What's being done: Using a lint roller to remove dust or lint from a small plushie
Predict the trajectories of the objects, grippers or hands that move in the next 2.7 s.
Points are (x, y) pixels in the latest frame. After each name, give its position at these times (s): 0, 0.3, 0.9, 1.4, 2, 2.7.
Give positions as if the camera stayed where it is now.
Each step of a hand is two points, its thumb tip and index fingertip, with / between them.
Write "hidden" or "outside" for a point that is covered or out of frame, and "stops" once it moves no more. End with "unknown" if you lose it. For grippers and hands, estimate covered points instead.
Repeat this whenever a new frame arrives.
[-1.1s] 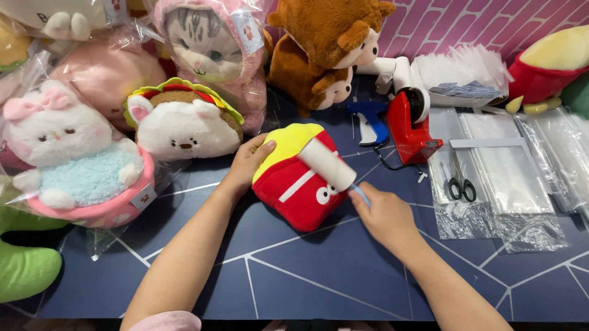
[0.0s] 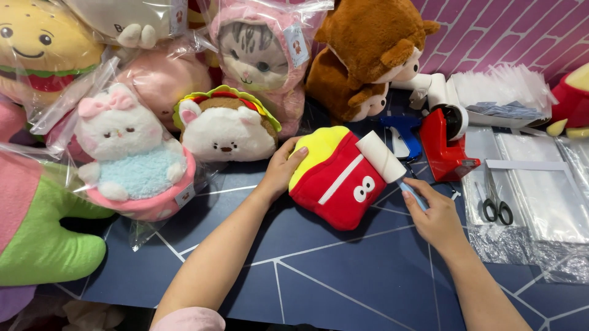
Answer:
red and yellow french fries plushie: (336, 178) (336, 178) (337, 177) (332, 174) (334, 165) (330, 163)
white lint roller with blue handle: (387, 163) (384, 162) (384, 161) (356, 186) (377, 164) (375, 164)
left hand: (305, 147)/(308, 139) (304, 146)/(307, 138) (305, 146)/(308, 138) (302, 144)/(304, 134) (309, 160)/(305, 130) (304, 161)/(304, 131)
right hand: (402, 194)/(401, 183) (402, 193)/(400, 183) (403, 191)/(400, 182) (380, 213)/(375, 203) (395, 194)/(394, 182) (392, 197)/(391, 183)

